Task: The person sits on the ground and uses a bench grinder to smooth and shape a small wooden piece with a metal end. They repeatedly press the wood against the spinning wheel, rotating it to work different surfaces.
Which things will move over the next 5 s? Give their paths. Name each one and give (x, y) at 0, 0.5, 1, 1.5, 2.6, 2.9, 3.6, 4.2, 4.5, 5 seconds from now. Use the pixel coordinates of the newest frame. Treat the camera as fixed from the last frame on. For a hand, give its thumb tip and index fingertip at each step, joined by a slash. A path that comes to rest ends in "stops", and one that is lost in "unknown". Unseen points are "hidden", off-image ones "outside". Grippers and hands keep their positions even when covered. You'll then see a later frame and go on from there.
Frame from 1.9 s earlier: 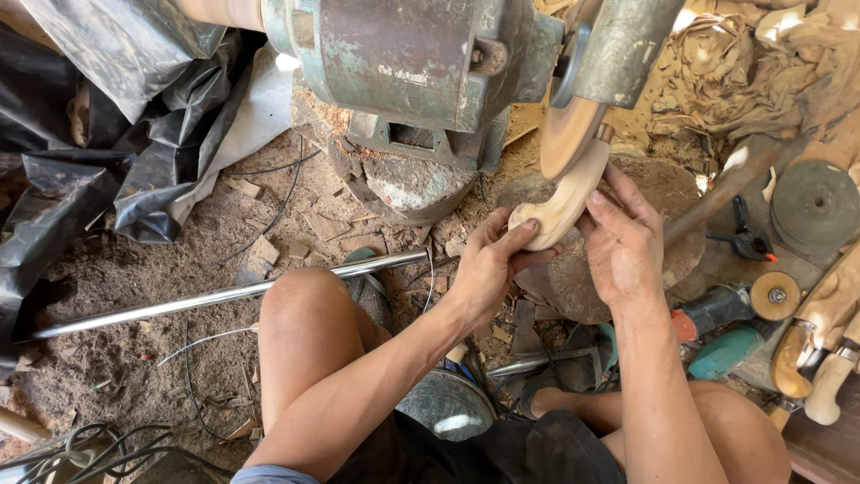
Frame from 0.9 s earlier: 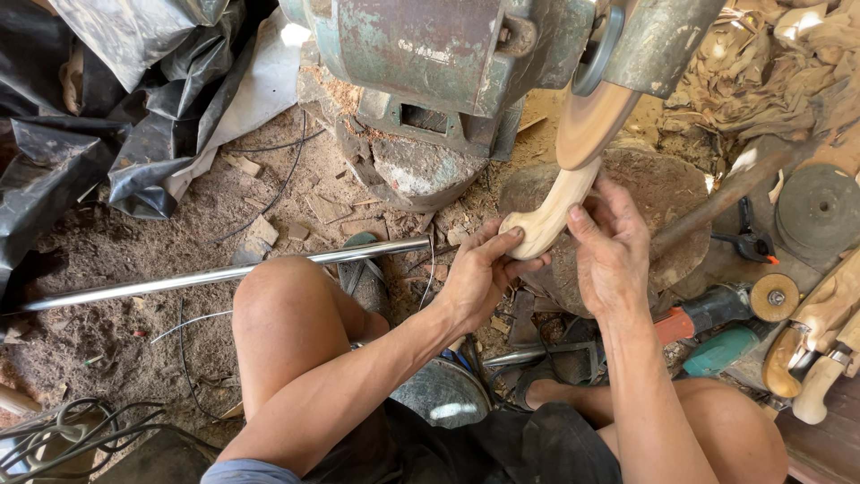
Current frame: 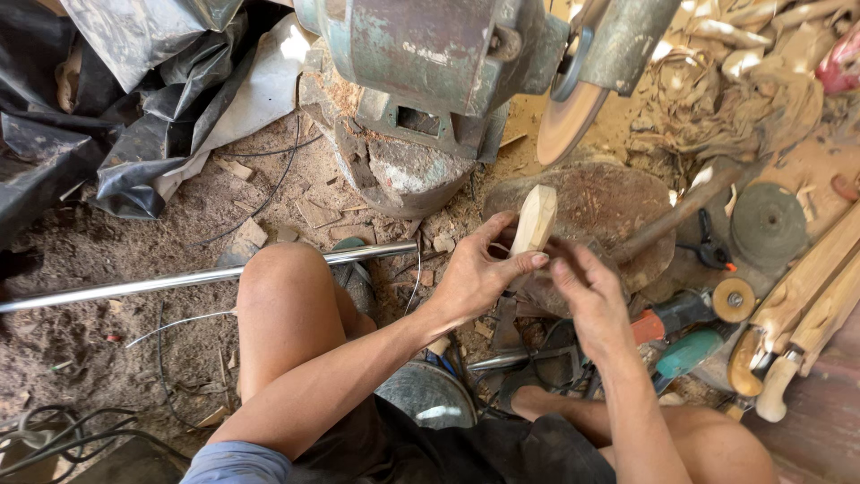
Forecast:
curved wooden handle with metal ferrule: (535, 225) (550, 250) (556, 248) (591, 213) (563, 176) (562, 183) (574, 223) (584, 206) (586, 161) (564, 176)
left hand: (543, 264)/(523, 214) (559, 259)/(552, 234) (553, 262)/(561, 234) (558, 264)/(546, 234) (555, 201)/(568, 203) (548, 230)/(563, 230) (568, 294)/(544, 285) (573, 260)/(552, 265) (564, 217)/(565, 216) (557, 195)/(567, 198)
right hand: (554, 265)/(552, 239) (578, 245)/(569, 214) (584, 234)/(565, 211) (588, 231)/(581, 212) (583, 154)/(576, 136) (571, 185)/(563, 166) (593, 243)/(566, 214) (601, 220)/(577, 197) (595, 175)/(581, 156) (585, 153)/(583, 132)

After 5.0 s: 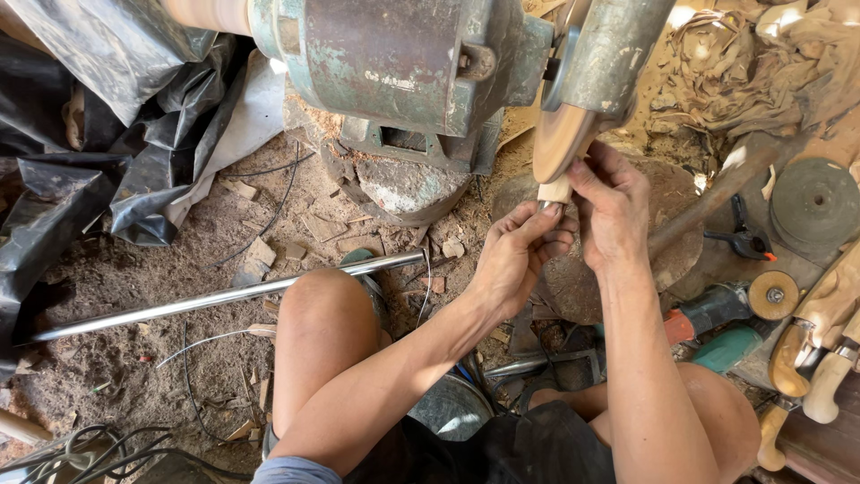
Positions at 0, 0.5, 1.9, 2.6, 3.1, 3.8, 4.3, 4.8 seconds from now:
curved wooden handle with metal ferrule: (556, 188) (549, 202) (588, 222) (604, 228) (587, 229) (567, 201) stops
left hand: (551, 209)/(562, 211) (536, 261)/(550, 264) (571, 293)/(554, 264) (571, 282)/(548, 239) (563, 271)/(574, 264) (558, 231)/(534, 193) (576, 224)/(553, 205) (578, 231)/(561, 213)
right hand: (576, 163)/(575, 138) (551, 218)/(550, 199) (606, 241)/(573, 204) (590, 250)/(606, 214) (597, 236)/(626, 182) (599, 226)/(600, 179) (610, 209)/(595, 164) (606, 204)/(589, 165)

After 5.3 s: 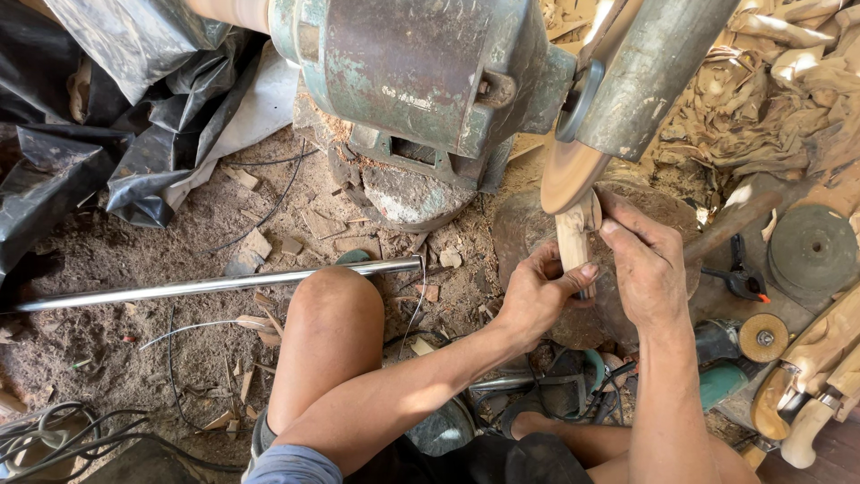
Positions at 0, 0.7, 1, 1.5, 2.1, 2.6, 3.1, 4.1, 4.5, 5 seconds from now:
left hand: (592, 268)/(584, 252) (590, 275)/(594, 277) (586, 287)/(558, 249) (588, 262)/(569, 225) (600, 263)/(597, 238) (594, 269)/(598, 259) (584, 265)/(595, 266) (583, 264)/(565, 221) (594, 262)/(591, 238) (590, 271)/(591, 265)
right hand: (612, 227)/(598, 191) (601, 217)/(598, 189) (628, 226)/(618, 191) (619, 230)/(611, 197) (602, 214)/(602, 186) (602, 210)/(604, 182) (605, 208)/(612, 180) (616, 232)/(617, 198) (603, 213)/(603, 183) (601, 200)/(605, 169)

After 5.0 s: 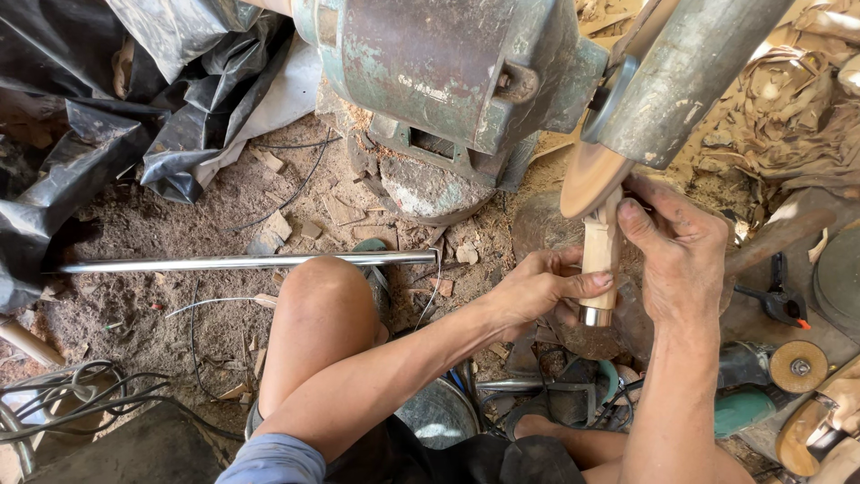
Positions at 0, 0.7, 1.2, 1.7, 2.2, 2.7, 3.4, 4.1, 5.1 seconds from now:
curved wooden handle with metal ferrule: (601, 253) (592, 253) (595, 241) (592, 260) (582, 259) (594, 256) (611, 258) (606, 237) (599, 252)
left hand: (606, 279)/(610, 273) (589, 270)/(597, 272) (587, 263)/(587, 274) (593, 292)/(595, 284) (581, 277)/(588, 280) (600, 295)/(582, 283) (589, 311)/(578, 278) (601, 277)/(597, 235) (609, 283)/(615, 262)
right hand: (623, 205)/(632, 173) (623, 201)/(635, 173) (636, 207)/(647, 176) (617, 237)/(629, 193) (614, 218)/(628, 182) (657, 225)/(650, 194) (663, 267)/(653, 221) (632, 253)/(642, 205) (614, 227)/(624, 194)

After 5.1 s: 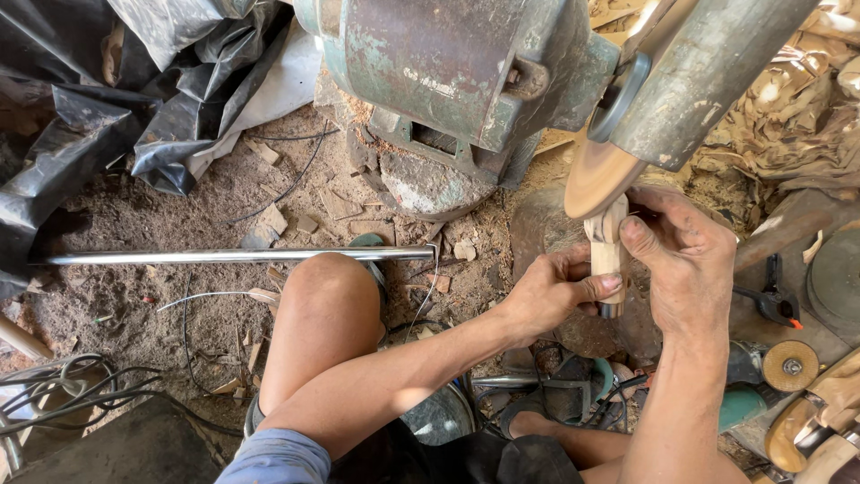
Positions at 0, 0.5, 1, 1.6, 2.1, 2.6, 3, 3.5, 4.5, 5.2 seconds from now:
curved wooden handle with metal ferrule: (606, 250) (601, 258) (612, 251) (629, 262) (626, 246) (605, 234) (590, 228) (588, 226) (595, 231) (608, 241)
left hand: (615, 282)/(620, 261) (609, 281)/(611, 283) (593, 281)/(569, 244) (609, 320)/(608, 273) (578, 271)/(580, 232) (558, 253)/(556, 209) (546, 243)/(549, 200) (544, 241)/(549, 197) (583, 262)/(581, 218) (620, 299)/(613, 259)
right hand: (624, 226)/(633, 191) (630, 208)/(631, 195) (657, 274)/(654, 232) (649, 265)/(672, 228) (650, 276)/(667, 219) (639, 267)/(654, 208) (613, 261)/(633, 205) (611, 257)/(634, 201) (616, 248)/(634, 195) (643, 226)/(636, 198)

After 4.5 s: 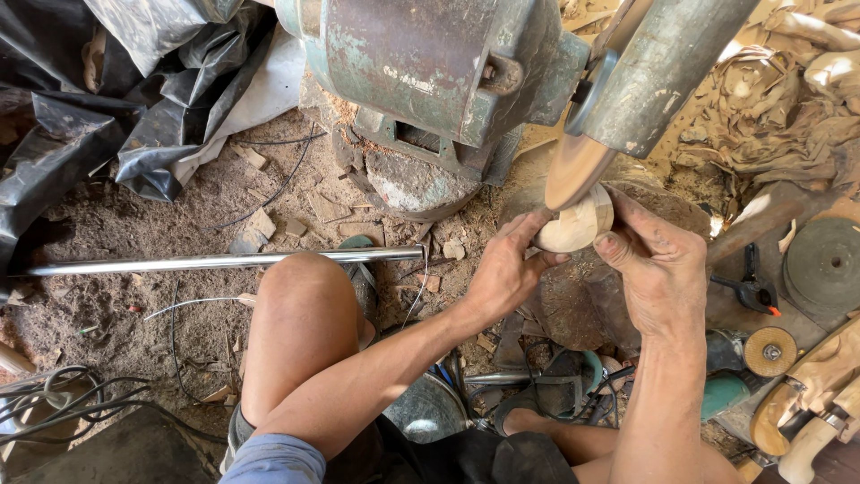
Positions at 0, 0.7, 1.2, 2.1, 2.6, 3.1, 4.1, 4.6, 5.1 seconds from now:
curved wooden handle with metal ferrule: (575, 225) (589, 235) (595, 251) (591, 250) (584, 226) (580, 217) (577, 224) (586, 238) (592, 257)
left hand: (565, 256)/(562, 213) (602, 290)/(595, 253) (613, 300)/(619, 292) (529, 252)/(540, 217) (531, 229)/(536, 191) (539, 231)/(537, 189) (568, 261)/(563, 221) (602, 296)/(597, 277) (603, 287)/(617, 308)
right hand: (595, 239)/(610, 188) (619, 218)/(613, 191) (618, 212)/(609, 191) (651, 273)/(643, 236) (640, 248)/(638, 209) (630, 232)/(635, 195) (618, 222)/(617, 192) (615, 215)/(613, 188) (613, 208)/(611, 185)

